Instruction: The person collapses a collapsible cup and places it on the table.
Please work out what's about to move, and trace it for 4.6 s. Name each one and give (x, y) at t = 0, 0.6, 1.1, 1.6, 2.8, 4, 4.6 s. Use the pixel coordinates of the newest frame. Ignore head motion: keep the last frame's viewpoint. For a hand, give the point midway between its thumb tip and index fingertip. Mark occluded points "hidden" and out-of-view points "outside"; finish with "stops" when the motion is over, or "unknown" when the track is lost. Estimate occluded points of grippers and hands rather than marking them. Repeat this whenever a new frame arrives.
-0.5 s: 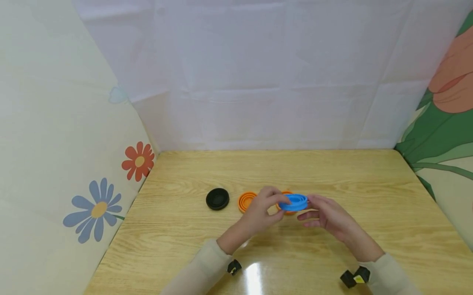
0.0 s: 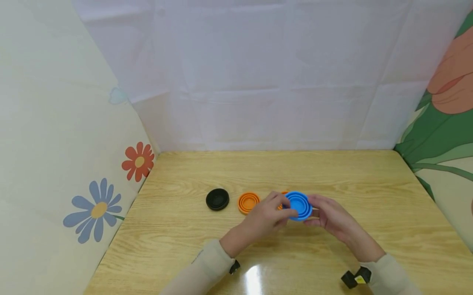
blue collapsible cup: (298, 206) (301, 209) (302, 208) (303, 207) (312, 202) (323, 197) (325, 200)
left hand: (276, 213) (277, 212) (275, 200) (278, 202) (288, 197) (299, 193) (300, 195)
right hand: (287, 199) (289, 199) (291, 199) (292, 198) (303, 194) (314, 191) (314, 194)

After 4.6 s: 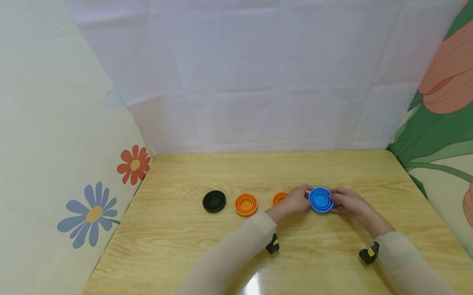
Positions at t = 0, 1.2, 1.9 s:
left hand: (297, 196) (294, 191) (271, 182)
right hand: (310, 195) (317, 190) (327, 183)

